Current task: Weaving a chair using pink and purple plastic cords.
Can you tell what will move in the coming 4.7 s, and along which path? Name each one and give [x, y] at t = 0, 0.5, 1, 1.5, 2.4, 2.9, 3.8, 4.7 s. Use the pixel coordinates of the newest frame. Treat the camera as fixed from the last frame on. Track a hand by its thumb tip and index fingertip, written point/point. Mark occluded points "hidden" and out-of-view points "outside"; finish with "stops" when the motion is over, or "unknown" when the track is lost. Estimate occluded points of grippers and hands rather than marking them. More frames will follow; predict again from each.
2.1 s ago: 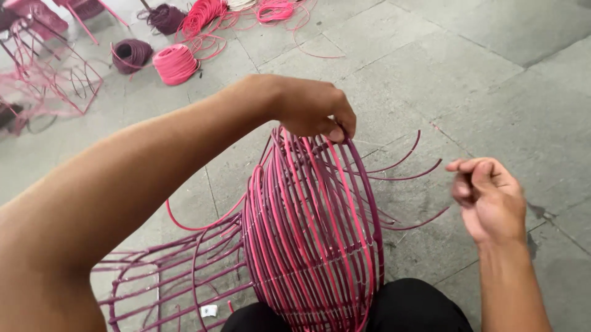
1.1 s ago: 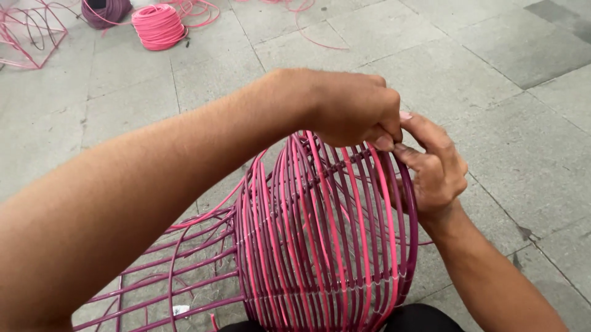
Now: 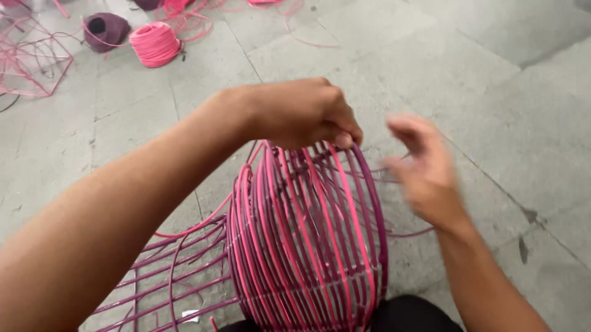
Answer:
pink and purple woven chair frame: [291, 244] [300, 253] [297, 258] [298, 256] [295, 254] [296, 260] [304, 255] [302, 256]
thin clear binding string: hidden hidden [386, 161] [402, 208] [377, 170] hidden hidden hidden
left hand: [348, 148]/[354, 146] [352, 150]/[365, 151] [352, 159]/[365, 157] [357, 157]/[369, 152] [354, 152]/[361, 144] [355, 159]/[360, 140] [351, 177]/[362, 148] [341, 171]/[363, 153]
right hand: [392, 156]/[394, 127] [337, 163]/[335, 161] [499, 155]/[508, 170] [515, 217]/[493, 244] [382, 161]/[370, 165] [372, 207]/[363, 198] [364, 199]/[366, 187] [372, 193]/[354, 184]

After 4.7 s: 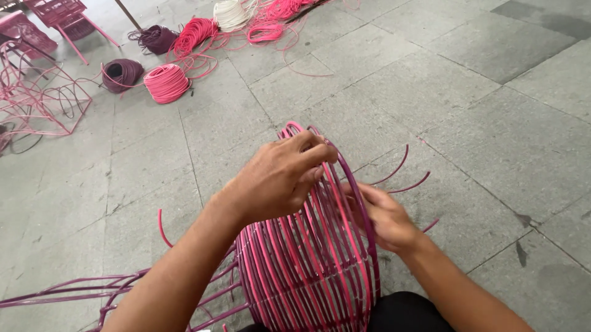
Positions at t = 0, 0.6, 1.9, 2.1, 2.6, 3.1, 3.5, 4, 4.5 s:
pink and purple woven chair frame: [294, 256] [295, 264] [274, 253] [274, 253] [274, 253] [287, 248] [292, 232] [296, 241] [288, 247]
thin clear binding string: hidden hidden hidden [417, 243] [378, 222] [289, 93] [287, 53] [315, 109] [305, 119]
left hand: [316, 173]/[333, 156] [325, 205]/[335, 190] [409, 287]/[394, 274] [421, 264]/[407, 293] [352, 278]/[372, 256] [300, 132]/[300, 131] [298, 118]/[301, 123] [315, 126]/[316, 122] [308, 119]/[311, 113]
right hand: [355, 195]/[339, 188] [367, 236]/[350, 220] [426, 199]/[433, 159] [431, 191]/[404, 212] [376, 203]/[368, 214] [277, 51]/[281, 69] outside [331, 113]/[324, 133] [319, 123]/[308, 135]

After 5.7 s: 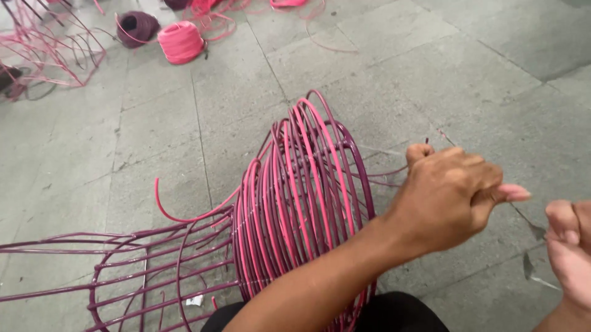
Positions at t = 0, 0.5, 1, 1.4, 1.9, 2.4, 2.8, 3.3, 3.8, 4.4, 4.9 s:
pink and purple woven chair frame: [282, 226] [282, 226] [282, 226] [315, 217] [328, 209] [319, 217] [314, 240] [312, 232] [297, 179] [313, 185] [320, 195]
thin clear binding string: [388, 154] [513, 214] [398, 170] [420, 151] [453, 152] [458, 162] [463, 184] [475, 128] [389, 91] [405, 71] [421, 53]
left hand: [515, 196]/[482, 209] [491, 222]/[467, 226] [461, 249]/[457, 249] [387, 92]/[383, 109] [389, 92]/[351, 121] [387, 93]/[349, 121] [412, 99]/[371, 134] [433, 78]/[376, 120] [280, 90]/[284, 90] [350, 89]/[351, 94] [338, 101]/[336, 96]

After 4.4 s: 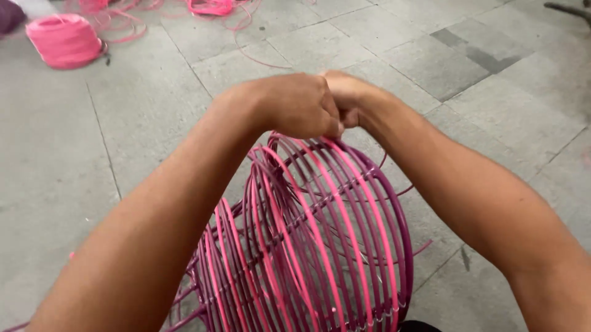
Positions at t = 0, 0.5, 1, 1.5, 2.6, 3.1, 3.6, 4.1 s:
pink and purple woven chair frame: [295, 249] [298, 253] [301, 255] [308, 253] [294, 317] [294, 317] [260, 288] [167, 326]
thin clear binding string: [379, 109] [394, 91] [405, 154] [416, 213] [425, 192] [428, 204] [486, 240] outside
left hand: [334, 134]/[330, 137] [312, 143]/[306, 135] [324, 136]/[320, 123] [380, 177]/[378, 172] [370, 138]/[374, 127] [422, 239]/[421, 217] [401, 315]/[385, 308] outside
right hand: [298, 79]/[294, 92] [382, 118]/[362, 130] [365, 201]/[357, 209] [500, 190]/[501, 203] [506, 176]/[512, 191] [511, 180]/[504, 201] [570, 239]/[518, 254] outside

